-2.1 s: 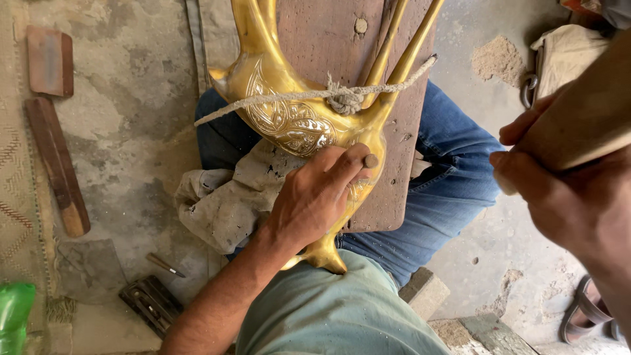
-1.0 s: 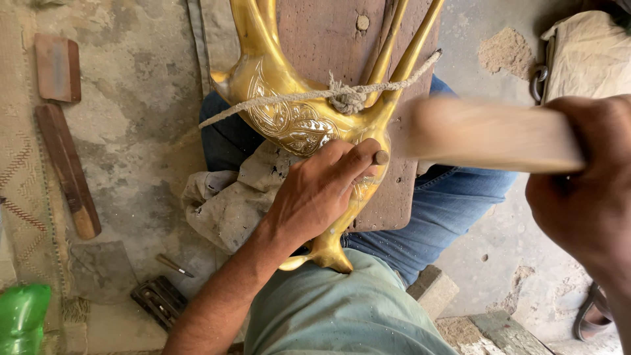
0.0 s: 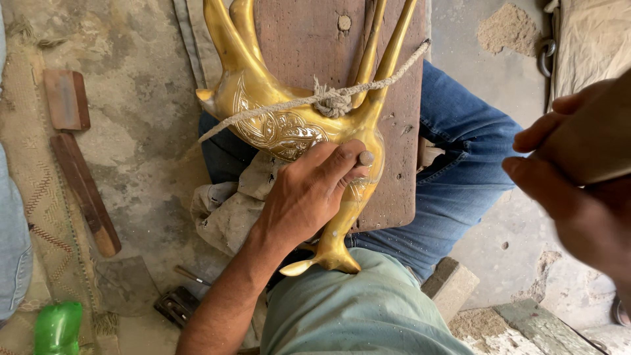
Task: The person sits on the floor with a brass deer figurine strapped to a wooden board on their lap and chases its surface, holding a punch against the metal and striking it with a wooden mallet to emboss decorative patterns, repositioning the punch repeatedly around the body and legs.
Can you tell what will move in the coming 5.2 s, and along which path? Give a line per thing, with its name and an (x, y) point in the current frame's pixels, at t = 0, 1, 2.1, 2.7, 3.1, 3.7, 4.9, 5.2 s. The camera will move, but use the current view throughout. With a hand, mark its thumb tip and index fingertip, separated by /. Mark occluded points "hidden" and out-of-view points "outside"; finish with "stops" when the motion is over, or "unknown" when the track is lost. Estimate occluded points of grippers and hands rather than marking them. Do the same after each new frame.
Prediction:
wooden mallet: (594, 136) (540, 99) (476, 158) (492, 179) (566, 166) (482, 139) (530, 162) (511, 181)
metal chasing punch: (362, 161) (365, 150) (365, 157) (347, 140) (371, 143) (371, 141) (211, 192) (244, 219)
left hand: (366, 174)/(362, 149) (368, 164)/(367, 138) (364, 170)/(367, 145) (361, 156)/(364, 120) (369, 158)/(374, 125) (369, 158)/(374, 125) (233, 188)/(216, 176) (255, 221)/(249, 208)
right hand: (513, 160)/(528, 120) (522, 150)/(537, 116) (522, 179)/(529, 138) (522, 200)/(538, 155) (514, 168)/(550, 131) (535, 154)/(537, 120) (488, 193)/(511, 183) (473, 193)/(480, 194)

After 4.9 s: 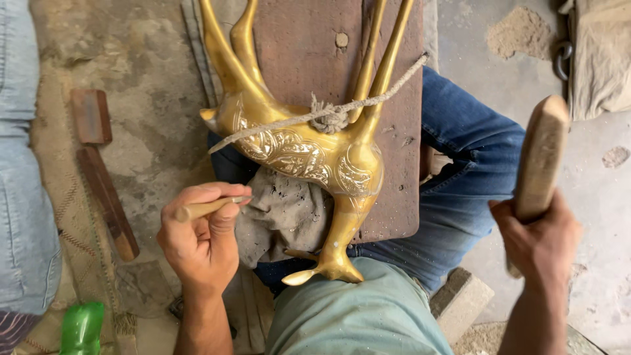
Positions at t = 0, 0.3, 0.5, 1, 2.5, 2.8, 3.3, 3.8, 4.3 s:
wooden mallet: (537, 173) (520, 192) (515, 197) (510, 202) (465, 229) (533, 237) (561, 233) (556, 232) (558, 239)
metal chasing punch: (209, 208) (245, 230) (261, 238) (265, 246) (417, 199) (422, 199) stops
left hand: (230, 204)/(214, 193) (256, 233)/(251, 219) (272, 244)/(266, 230) (271, 248)/(264, 233) (405, 214)/(419, 197) (410, 212)/(428, 192) (411, 210)/(426, 190) stops
right hand: (494, 204)/(519, 195) (480, 204)/(488, 204) (479, 208)/(492, 207) (477, 216)/(490, 211) (478, 257)/(497, 230) (474, 259)/(497, 229) (476, 256)/(509, 226) (475, 253)/(506, 224) (482, 253)/(518, 227)

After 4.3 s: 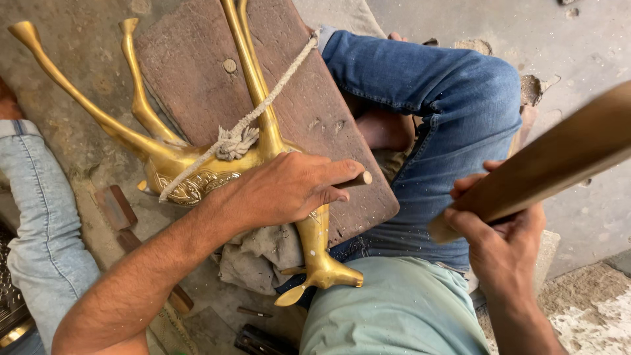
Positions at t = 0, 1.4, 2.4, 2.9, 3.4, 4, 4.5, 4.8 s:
wooden mallet: (537, 166) (487, 171) (435, 178) (436, 175) (433, 179) (483, 153) (441, 162) (527, 131)
metal chasing punch: (355, 180) (346, 179) (339, 180) (341, 179) (342, 176) (348, 172) stops
left hand: (348, 198)/(356, 172) (342, 200)/(352, 170) (344, 199)/(345, 177) (343, 198)/(341, 176) (343, 195)/(349, 170) (342, 193)/(350, 162) stops
right hand: (457, 212)/(489, 169) (468, 197)/(488, 169) (464, 187)/(451, 164) (466, 185)/(454, 160) (464, 190)/(457, 163) (452, 189)/(457, 164) (455, 170)/(461, 149) (447, 187)/(465, 153)

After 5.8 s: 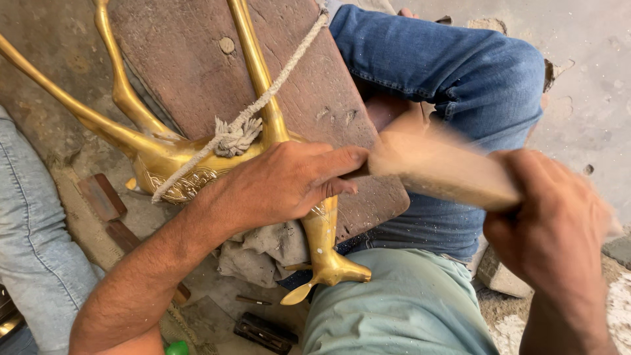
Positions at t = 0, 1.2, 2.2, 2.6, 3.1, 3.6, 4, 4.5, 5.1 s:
wooden mallet: (463, 176) (498, 136) (429, 164) (429, 160) (469, 119) (423, 136) (550, 73) (546, 74) (431, 136)
metal chasing punch: (358, 172) (334, 170) (321, 173) (323, 168) (326, 162) (326, 160) (326, 159) (326, 158) (320, 165)
left hand: (352, 192)/(367, 158) (339, 190)/(338, 162) (339, 189)/(333, 167) (335, 191)/(332, 167) (335, 180)/(328, 154) (337, 181)/(331, 153) (333, 179)/(327, 152) (333, 179)/(330, 152) (335, 180)/(326, 156)
right hand: (499, 198)/(499, 164) (486, 168)/(517, 134) (490, 182)/(490, 144) (503, 184)/(493, 138) (488, 149)/(506, 100) (486, 147)/(482, 109) (470, 142)/(471, 117) (466, 149)/(468, 124) (499, 145)/(492, 103)

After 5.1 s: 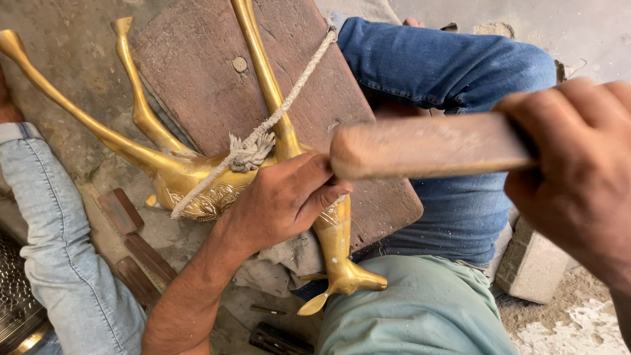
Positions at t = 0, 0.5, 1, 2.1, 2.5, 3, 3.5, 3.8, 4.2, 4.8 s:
wooden mallet: (444, 146) (459, 163) (510, 121) (527, 119) (529, 128) (535, 118) (534, 114) (523, 118) (476, 55) (416, 94)
metal chasing punch: (333, 178) (339, 174) (202, 201) (273, 269) (275, 248) (280, 225) (286, 225) (302, 210) (317, 197) (316, 199)
left hand: (349, 193)/(340, 170) (346, 195)/(342, 161) (244, 205)/(229, 187) (280, 270)/(274, 253) (303, 247)/(280, 237) (307, 225)/(289, 216) (310, 223)/(285, 209) (327, 215)/(304, 204) (336, 211)/(309, 191) (336, 212)/(309, 192)
right hand: (514, 153)/(505, 113) (519, 178)/(506, 129) (508, 159)/(529, 125) (490, 150)/(506, 137) (488, 153)/(502, 143) (494, 151)/(506, 137) (493, 150)/(507, 142) (493, 158)/(512, 128) (517, 126)/(495, 89) (479, 128)/(421, 97)

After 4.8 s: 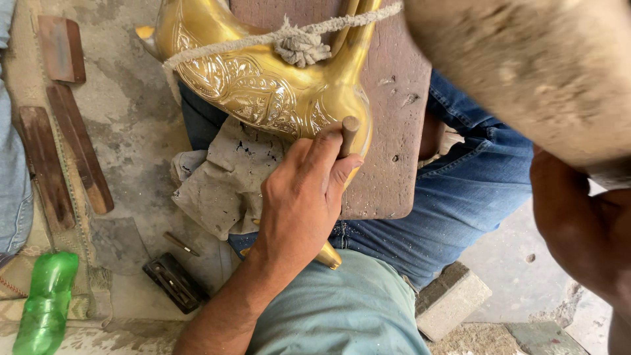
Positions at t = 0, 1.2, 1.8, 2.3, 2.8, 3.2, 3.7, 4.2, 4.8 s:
wooden mallet: (537, 74) (467, 125) (524, 108) (486, 140) (529, 166) (531, 182) (523, 183) (518, 187) (296, 269)
metal chasing punch: (347, 137) (349, 140) (356, 141) (355, 164) (204, 167) (211, 176) (196, 169) (162, 125) (99, 75)
knotted rope: (300, 42) (300, 42) (300, 42) (300, 42) (300, 42) (300, 42) (300, 42) (300, 42) (281, 43)
left hand: (359, 162)/(347, 125) (357, 160)/(349, 129) (365, 160)/(357, 127) (361, 177)/(355, 149) (238, 175)/(219, 162) (240, 184)/(220, 170) (228, 182)/(210, 163) (196, 134)/(179, 121) (139, 84)/(136, 75)
right hand: (569, 142)/(551, 75) (557, 171)/(547, 99) (564, 178)/(559, 114) (560, 189)/(578, 126) (494, 194)/(517, 181) (486, 194)/(501, 187) (482, 190)/(502, 185) (473, 198)/(495, 194) (307, 309)/(310, 271)

